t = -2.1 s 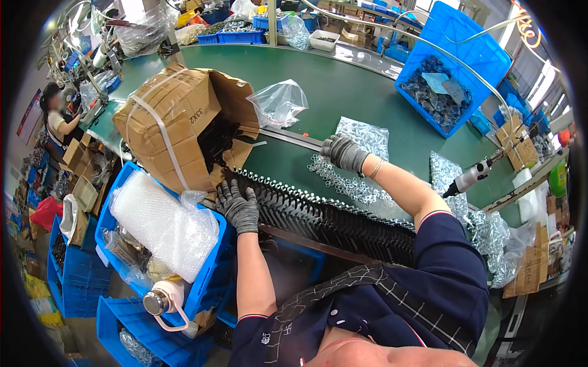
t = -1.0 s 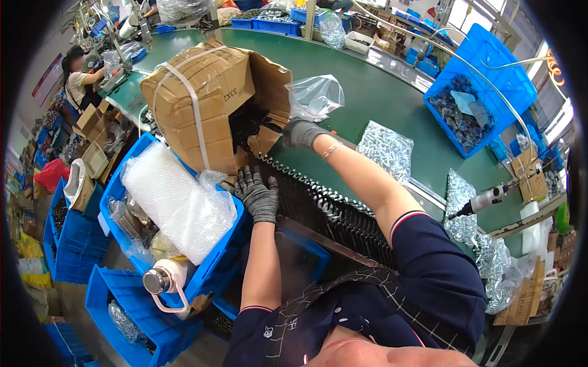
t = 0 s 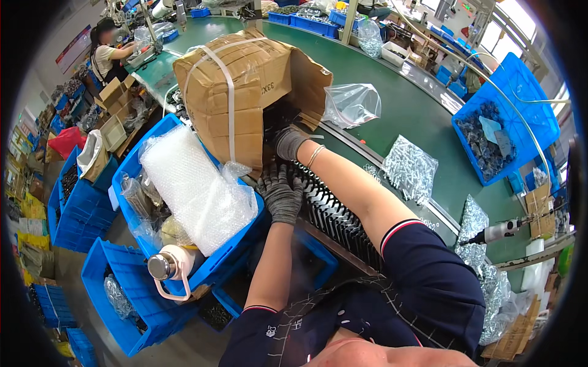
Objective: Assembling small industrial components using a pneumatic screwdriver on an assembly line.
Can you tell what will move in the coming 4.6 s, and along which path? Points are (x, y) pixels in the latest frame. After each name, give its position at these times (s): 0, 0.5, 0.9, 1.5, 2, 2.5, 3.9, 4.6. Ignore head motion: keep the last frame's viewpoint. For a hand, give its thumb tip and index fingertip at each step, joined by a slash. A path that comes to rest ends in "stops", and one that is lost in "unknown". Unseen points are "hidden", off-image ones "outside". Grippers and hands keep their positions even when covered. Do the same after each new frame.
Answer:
silver pneumatic screwdriver: (496, 231) (496, 231) (496, 231) (496, 231) (496, 231) (496, 231) (488, 232) (501, 294)
left hand: (297, 180)/(281, 164) (301, 178)/(286, 160) (301, 178)/(286, 161) (300, 178)/(284, 162) (300, 177)/(285, 164) (305, 175)/(288, 159) (295, 225)/(297, 213) (443, 314)/(456, 313)
right hand: (272, 148)/(266, 139) (285, 151)/(282, 145) (273, 138)/(274, 133) (280, 148)/(280, 140) (280, 148)/(280, 134) (286, 141)/(285, 131) (491, 232)/(497, 220) (507, 304)/(510, 289)

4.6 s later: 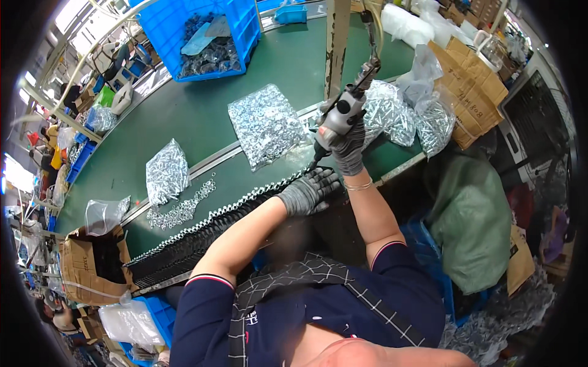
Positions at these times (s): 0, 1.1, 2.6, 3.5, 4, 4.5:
silver pneumatic screwdriver: (339, 119) (346, 124) (336, 121) (344, 121) (342, 122) (325, 128)
right hand: (359, 115)/(343, 102) (366, 115)/(343, 105) (336, 130)/(334, 107) (342, 130)/(336, 109) (327, 134)/(339, 108) (321, 140)/(322, 118)

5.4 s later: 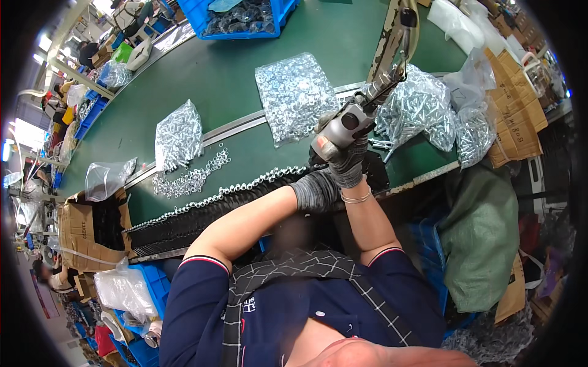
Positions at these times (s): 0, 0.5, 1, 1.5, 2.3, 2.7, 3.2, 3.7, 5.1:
silver pneumatic screwdriver: (343, 128) (335, 133) (325, 130) (343, 128) (329, 134) (329, 137) (334, 126) (314, 133) (293, 149)
left hand: (348, 206)/(361, 188) (341, 208)/(355, 191) (349, 205)/(361, 186) (346, 207)/(362, 188) (324, 209)/(337, 195) (334, 206)/(343, 190) (326, 211)/(339, 196) (326, 209)/(337, 196) (300, 216)/(317, 203)
right hand: (330, 137)/(344, 104) (341, 136)/(335, 109) (304, 145)/(311, 120) (332, 138)/(337, 109) (337, 144)/(332, 115) (346, 139)/(329, 118) (304, 142)/(328, 108) (297, 144)/(314, 111) (271, 159)/(288, 126)

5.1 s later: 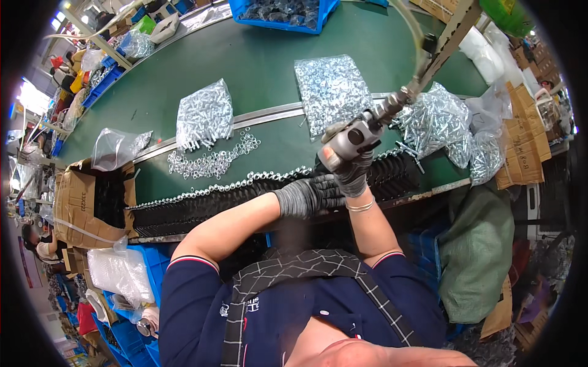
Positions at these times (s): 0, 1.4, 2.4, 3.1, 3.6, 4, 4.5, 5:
silver pneumatic screwdriver: (350, 142) (344, 145) (327, 141) (328, 134) (316, 142) (321, 136) (322, 139) (313, 137)
left hand: (327, 210)/(345, 199) (327, 217)/(347, 206) (333, 205)/(347, 198) (335, 217)/(350, 204) (296, 214)/(316, 203) (296, 213)/(316, 208) (298, 213)/(316, 209) (301, 213)/(318, 208)
right hand: (327, 148)/(348, 119) (309, 150)/(330, 119) (292, 154)/(311, 121) (297, 144)/(316, 110) (285, 154)/(311, 113) (290, 151)/(318, 113) (289, 148)/(308, 119) (276, 150)/(293, 119)

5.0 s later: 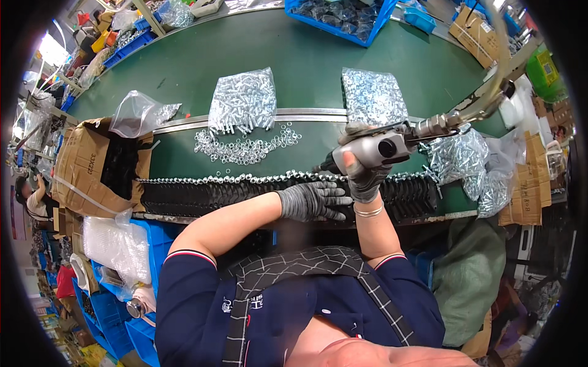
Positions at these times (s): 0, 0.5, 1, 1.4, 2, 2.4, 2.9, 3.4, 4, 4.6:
silver pneumatic screwdriver: (372, 151) (352, 148) (345, 147) (344, 155) (336, 146) (344, 149) (342, 149) (336, 151) (324, 154) (331, 153)
left hand: (326, 218)/(343, 216) (328, 219)/(344, 217) (327, 218)/(345, 215) (326, 224)/(342, 219) (310, 220)/(331, 213) (313, 220)/(336, 212) (317, 217)/(336, 213) (314, 218)/(334, 209) (306, 222)/(326, 213) (306, 222)/(325, 215)
right hand: (335, 155)/(355, 130) (322, 156)/(345, 125) (322, 156)/(339, 130) (318, 161)/(337, 135) (310, 155)/(329, 127) (312, 154)/(330, 129) (312, 151)/(325, 128) (303, 161)/(325, 130) (292, 165)/(308, 136) (300, 163)/(314, 133)

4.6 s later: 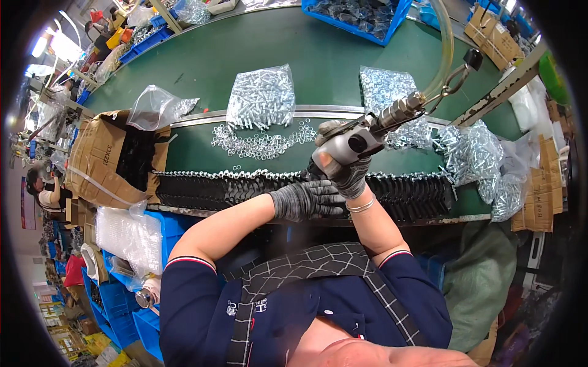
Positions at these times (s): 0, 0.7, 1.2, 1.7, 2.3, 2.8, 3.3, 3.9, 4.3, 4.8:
silver pneumatic screwdriver: (349, 147) (332, 144) (329, 125) (330, 126) (335, 124) (336, 128) (341, 141) (371, 142) (340, 144) (346, 141)
left hand: (321, 217)/(340, 210) (320, 210)/(337, 203) (313, 201)/(330, 193) (323, 215)/(339, 208) (322, 213)/(341, 207) (325, 211)/(343, 205) (321, 221)/(339, 213) (317, 212)/(337, 204) (307, 215)/(328, 206) (307, 216)/(328, 207)
right hand: (319, 155)/(333, 126) (329, 135)/(317, 138) (309, 140)/(311, 121) (327, 130)/(324, 111) (308, 136)/(315, 119) (320, 130)/(321, 111) (325, 150)/(334, 125) (340, 145)/(367, 114) (315, 153)/(336, 124) (316, 149)/(338, 120)

